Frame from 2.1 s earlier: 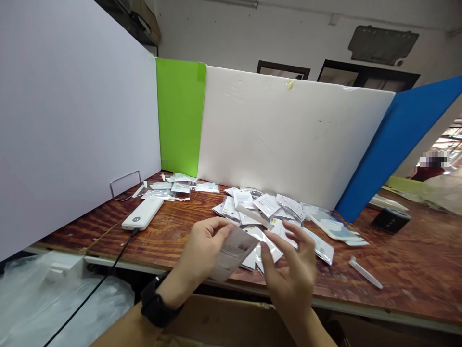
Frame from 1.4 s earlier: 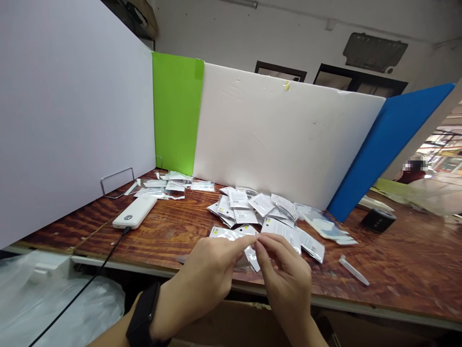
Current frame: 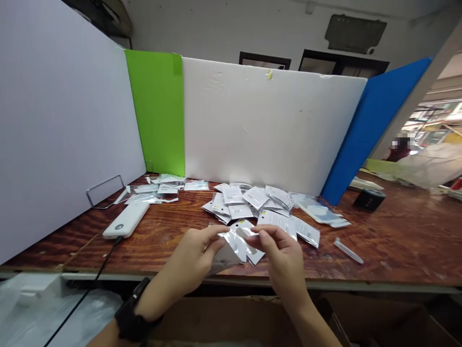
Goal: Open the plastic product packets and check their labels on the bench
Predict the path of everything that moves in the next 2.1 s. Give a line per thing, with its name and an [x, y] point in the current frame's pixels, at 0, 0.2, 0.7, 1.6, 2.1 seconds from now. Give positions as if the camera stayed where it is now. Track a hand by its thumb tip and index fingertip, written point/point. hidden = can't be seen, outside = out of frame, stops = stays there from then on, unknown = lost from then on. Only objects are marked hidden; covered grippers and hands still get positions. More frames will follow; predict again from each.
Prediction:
clear packet with white label card: [228, 251] [234, 253] [235, 257] [209, 243] [223, 265]
left hand: [226, 240]/[237, 233] [230, 247]/[249, 234] [232, 251]/[245, 239] [202, 213]/[204, 214] [222, 225]/[224, 227]
right hand: [258, 229]/[252, 231] [245, 239]/[238, 235] [258, 236]/[252, 242] [217, 286]/[219, 292] [241, 240]/[234, 240]

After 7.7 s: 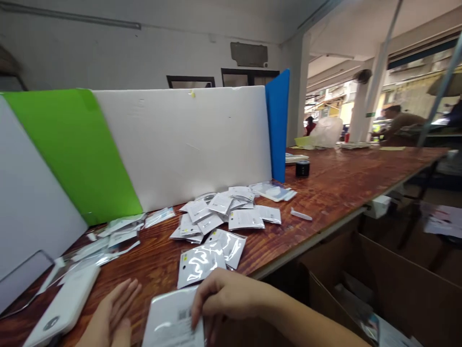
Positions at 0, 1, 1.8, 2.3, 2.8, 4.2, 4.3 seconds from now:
clear packet with white label card: [123, 237] [123, 237] [123, 237] [170, 244] [180, 285] stops
right hand: [203, 304]/[191, 313] [118, 292]/[130, 274] [117, 266]/[118, 253] [164, 233]/[161, 233] [176, 267]/[157, 250] [172, 274]/[154, 276] [173, 271]/[157, 277]

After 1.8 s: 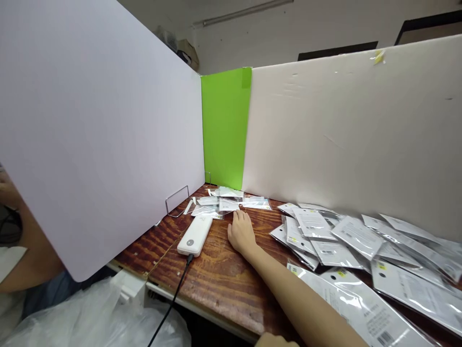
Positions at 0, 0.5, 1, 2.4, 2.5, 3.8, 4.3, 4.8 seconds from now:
clear packet with white label card: [229, 204] [295, 248] [341, 339] [350, 342] [352, 345] [302, 342] outside outside
right hand: [226, 223]/[228, 213] [323, 244]/[303, 235] outside/[394, 304] outside outside unknown

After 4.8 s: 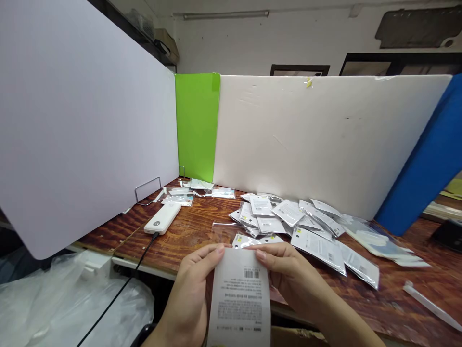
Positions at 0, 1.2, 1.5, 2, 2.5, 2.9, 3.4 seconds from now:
clear packet with white label card: [240, 299] [258, 303] [258, 302] [260, 308] [259, 308] [253, 300] [243, 297]
left hand: [229, 245]/[231, 253] [224, 271]/[229, 274] [230, 267]/[232, 271] [222, 264]/[233, 278] [235, 274]/[234, 260] [233, 274]/[239, 252] [227, 270]/[228, 255]
right hand: [254, 252]/[237, 254] [270, 261]/[265, 265] [268, 259]/[261, 261] [271, 261]/[266, 265] [269, 266]/[258, 253] [243, 268]/[255, 252] [255, 271]/[251, 266]

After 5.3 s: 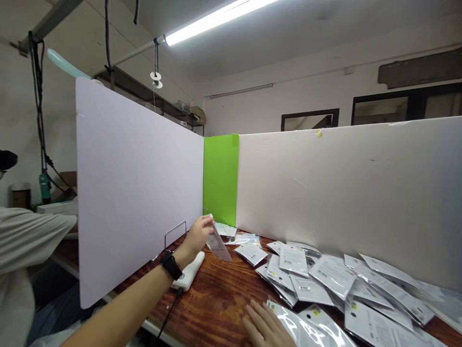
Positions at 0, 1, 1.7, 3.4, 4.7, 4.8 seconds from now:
clear packet with white label card: [217, 242] [286, 336] outside [269, 335] outside outside
left hand: [217, 221]/[218, 221] [274, 280]/[278, 280] [275, 284]/[275, 283] [259, 277]/[252, 274] outside outside

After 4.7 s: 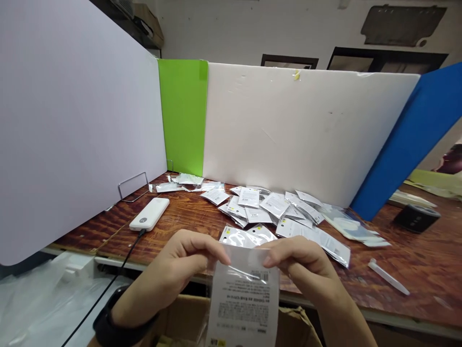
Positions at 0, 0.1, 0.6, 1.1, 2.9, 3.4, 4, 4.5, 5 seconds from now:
clear packet with white label card: [244, 301] [243, 303] [240, 288] [242, 282] [252, 194] stops
clear packet with white label card: [212, 186] [212, 186] [212, 186] [212, 186] [212, 186] [210, 187] [216, 187] [230, 265] [229, 275]
left hand: [213, 261]/[227, 264] [215, 261]/[228, 270] [221, 257]/[229, 244] [224, 251]/[234, 233] unknown
right hand: [276, 258]/[265, 270] [284, 267]/[269, 276] [265, 255]/[256, 243] [247, 244]/[250, 240] [193, 200]/[195, 194] [193, 196]/[195, 191] [223, 166]/[226, 165] [246, 233]/[245, 223] [237, 251]/[239, 240]

